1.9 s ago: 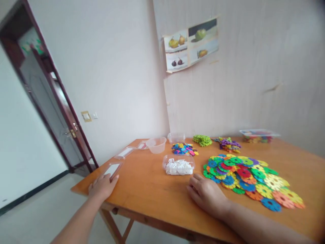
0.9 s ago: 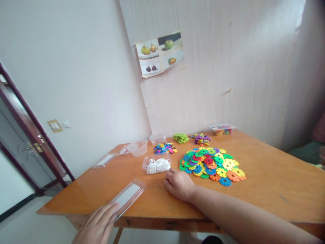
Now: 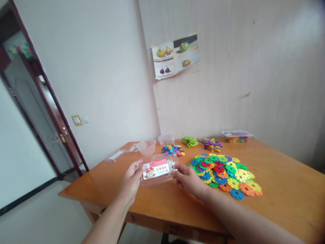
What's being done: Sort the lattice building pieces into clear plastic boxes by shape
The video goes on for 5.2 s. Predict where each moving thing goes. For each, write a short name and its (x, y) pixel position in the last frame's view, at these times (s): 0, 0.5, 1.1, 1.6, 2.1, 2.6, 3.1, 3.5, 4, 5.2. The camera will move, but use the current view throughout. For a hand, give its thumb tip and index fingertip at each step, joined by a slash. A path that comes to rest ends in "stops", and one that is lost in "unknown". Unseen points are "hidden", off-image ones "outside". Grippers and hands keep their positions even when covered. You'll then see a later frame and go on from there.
clear lid with red and white label: (156, 169) (167, 159) (165, 162) (164, 162) (165, 162) (165, 163) (165, 162) (165, 162) (166, 163) (194, 145)
clear box of white pieces: (165, 167) (165, 167) (165, 167) (165, 170) (166, 169) (166, 170) (166, 169) (166, 169) (167, 171) (195, 153)
left hand: (145, 165)/(143, 160) (144, 156)/(147, 158) (149, 162)/(152, 162) (151, 161)/(153, 161) (152, 162)/(152, 160) (152, 162)/(153, 160) (152, 164)/(153, 160) (151, 162)/(151, 161) (154, 160)/(153, 164) (181, 145)/(178, 148)
right hand: (173, 171)/(172, 172) (180, 162)/(182, 161) (177, 161)/(178, 161) (176, 161)/(176, 162) (176, 163)/(177, 159) (178, 164)/(177, 165) (178, 164)/(177, 164) (179, 164)/(179, 165) (180, 164)/(181, 166) (210, 145)/(211, 146)

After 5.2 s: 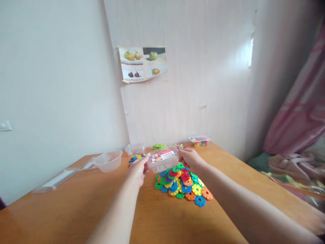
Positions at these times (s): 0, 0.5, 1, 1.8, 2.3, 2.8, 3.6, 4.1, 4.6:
clear lid with red and white label: (163, 156) (187, 147) (203, 148) (203, 147) (203, 146) (203, 145) (203, 146) hidden hidden
clear box of white pieces: (164, 164) (188, 155) (203, 154) (203, 153) (203, 152) stops
left hand: (149, 157)/(146, 160) (176, 148)/(173, 150) (191, 147)/(190, 148) (193, 144)/(192, 146) (194, 148)/(192, 147) (194, 147)/(192, 146) (193, 145)/(192, 144) (194, 145)/(193, 144) (194, 142)/(193, 143)

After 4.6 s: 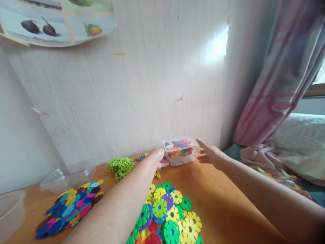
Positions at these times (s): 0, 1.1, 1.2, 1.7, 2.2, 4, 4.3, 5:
clear box of white pieces: (181, 160) (176, 151) stops
lidded clear box of multicolored pieces: (180, 148) (175, 142) stops
left hand: (170, 150)/(169, 153) (162, 141)/(161, 142) (159, 141)/(159, 143) (124, 154)/(130, 156) (49, 215)/(60, 213) outside outside outside
right hand: (197, 140)/(198, 147) (193, 137)/(190, 144) (195, 138)/(191, 144) (195, 145)/(195, 148) (196, 158)/(197, 159) unknown

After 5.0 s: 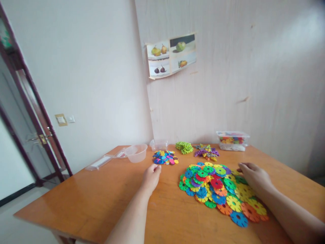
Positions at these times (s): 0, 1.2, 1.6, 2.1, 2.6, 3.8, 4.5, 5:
empty clear rectangular box: (159, 144) (159, 144) (159, 144) (159, 144) (159, 144) (159, 145) (160, 143) (161, 137)
left hand: (161, 166)/(160, 173) (162, 166)/(161, 173) (162, 167)/(161, 173) (157, 161)/(156, 167) (145, 164)/(145, 169) (149, 165)/(149, 171) stops
right hand: (240, 165)/(239, 167) (237, 166)/(236, 167) (237, 166)/(236, 168) (241, 161)/(240, 161) (210, 141)/(211, 142) (165, 146)/(166, 144) (168, 141)/(168, 143) (168, 137)/(169, 138)

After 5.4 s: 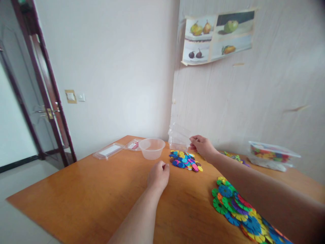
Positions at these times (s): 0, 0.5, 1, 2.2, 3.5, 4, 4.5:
empty clear rectangular box: (180, 136) (176, 165) (163, 177) (156, 167) stops
bunch of purple, yellow and gray lattice pieces: (235, 158) (235, 158) (235, 158) (235, 158) (235, 158) (235, 158) (238, 166)
left hand: (167, 165)/(166, 170) (138, 150)/(142, 152) (133, 150)/(139, 151) (138, 148)/(142, 149) (202, 163)/(200, 162) (242, 170)/(234, 155) (247, 177)/(230, 150)
right hand: (191, 139)/(190, 141) (192, 175)/(189, 176) (177, 184)/(175, 186) (179, 197)/(174, 180) unknown

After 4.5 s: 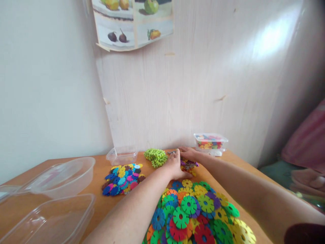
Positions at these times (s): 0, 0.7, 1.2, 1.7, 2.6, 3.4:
bunch of purple, yellow and gray lattice pieces: (187, 165) (186, 165) (184, 163) (180, 157) outside outside
left hand: (192, 179)/(179, 150) (193, 177)/(178, 149) (190, 172)/(178, 148) (182, 164)/(178, 144) outside/(108, 216) outside/(95, 235)
right hand: (177, 153)/(177, 151) (177, 152)/(177, 154) (178, 150)/(177, 154) (176, 145)/(176, 148) (112, 212)/(111, 219) (107, 211)/(105, 219)

